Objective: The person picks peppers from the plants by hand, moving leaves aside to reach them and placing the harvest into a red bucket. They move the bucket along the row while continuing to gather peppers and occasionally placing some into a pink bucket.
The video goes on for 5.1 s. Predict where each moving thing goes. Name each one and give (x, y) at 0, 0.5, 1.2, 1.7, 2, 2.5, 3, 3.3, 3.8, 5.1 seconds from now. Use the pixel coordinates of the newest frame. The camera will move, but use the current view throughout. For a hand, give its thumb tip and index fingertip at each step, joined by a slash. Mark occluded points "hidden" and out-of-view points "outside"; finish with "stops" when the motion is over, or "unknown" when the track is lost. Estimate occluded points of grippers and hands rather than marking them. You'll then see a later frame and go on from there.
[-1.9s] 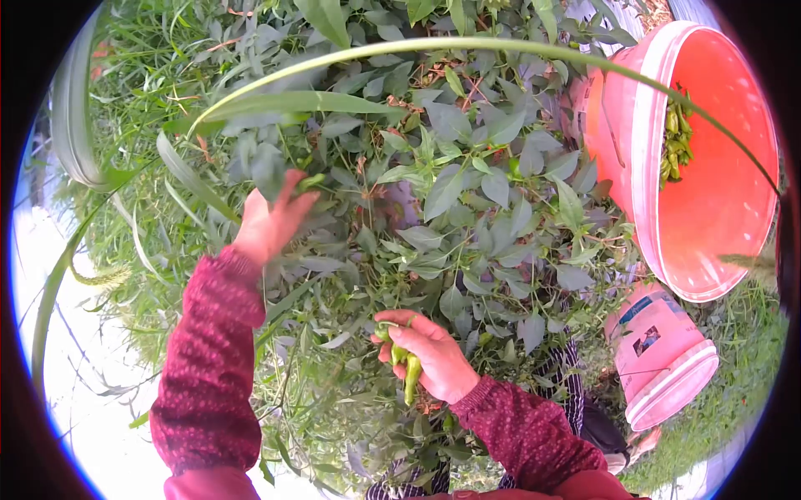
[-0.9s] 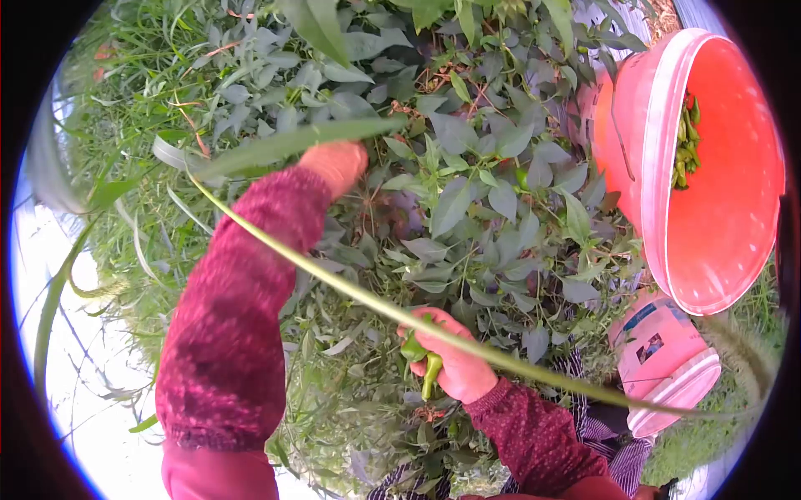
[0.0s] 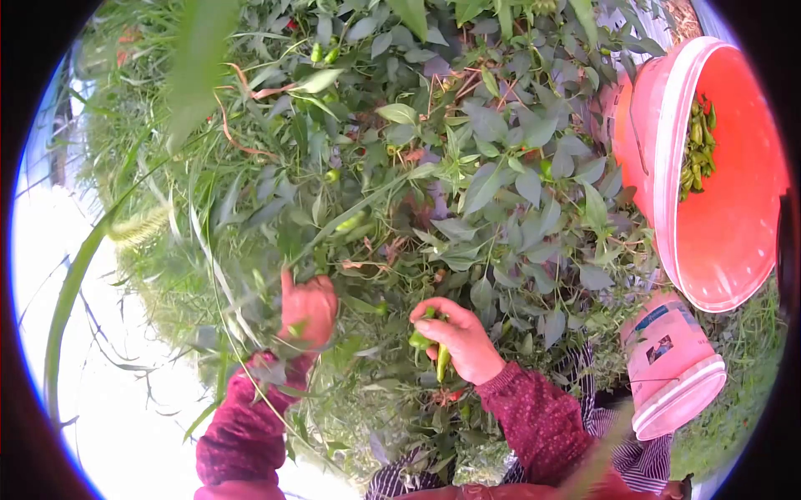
bunch of green peppers: (433, 340) (389, 343) hidden hidden hidden hidden hidden hidden hidden hidden
leafy pepper plant branch: (269, 306) (322, 363) (320, 352) (364, 373) (368, 371) (386, 365) (383, 367) (383, 367) (388, 367) (393, 365)
handful of green peppers: hidden hidden hidden (358, 318) (341, 358) (337, 359) (334, 360) (315, 341) (334, 374) (374, 239)
left hand: (316, 293)/(316, 283) (379, 363)/(369, 330) (314, 372)/(309, 347) (363, 323)/(364, 317) (349, 358)/(357, 355) (378, 303)/(380, 303) (341, 346)/(348, 346) (335, 334)/(340, 327) (350, 368)/(354, 360) (374, 249)/(381, 226)
right hand: (420, 325)/(416, 317) (381, 355)/(375, 316) (396, 360)/(381, 334) (398, 358)/(380, 333) (401, 358)/(385, 332) (396, 358)/(385, 332) (398, 355)/(388, 332) (400, 359)/(389, 329) stops

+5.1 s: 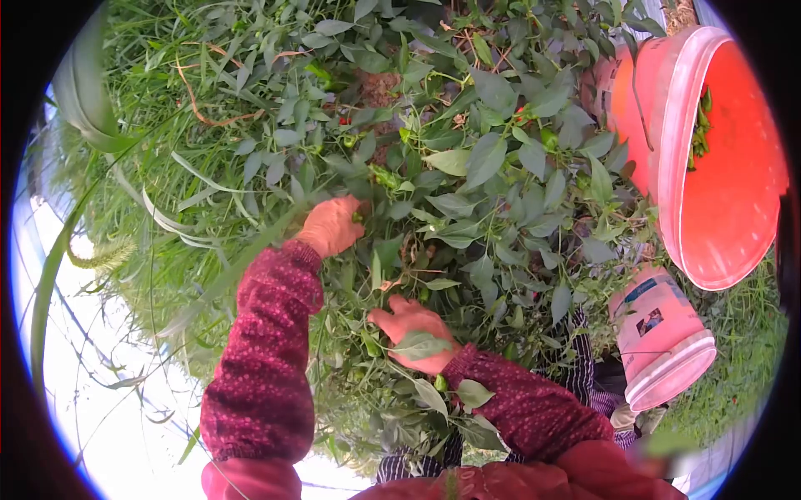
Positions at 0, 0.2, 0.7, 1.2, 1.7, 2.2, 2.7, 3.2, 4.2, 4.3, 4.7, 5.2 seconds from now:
leafy pepper plant branch: (390, 352) (391, 352) (392, 352) (392, 353) (391, 352) (392, 351) (391, 353) (398, 357) (403, 352) (405, 353) (413, 364) (409, 337)
handful of green peppers: (358, 216) hidden hidden hidden hidden hidden hidden hidden hidden hidden hidden (469, 297)
left hand: (358, 227)/(364, 202) (354, 228)/(375, 206) (349, 242)/(366, 218) (350, 246)/(360, 229) (358, 251)/(370, 229) (355, 250)/(383, 229) (354, 263)/(356, 255) (340, 343)/(328, 328) (371, 322)/(354, 314) (375, 328)/(361, 318) (383, 342)/(366, 330) (482, 358)/(488, 318)

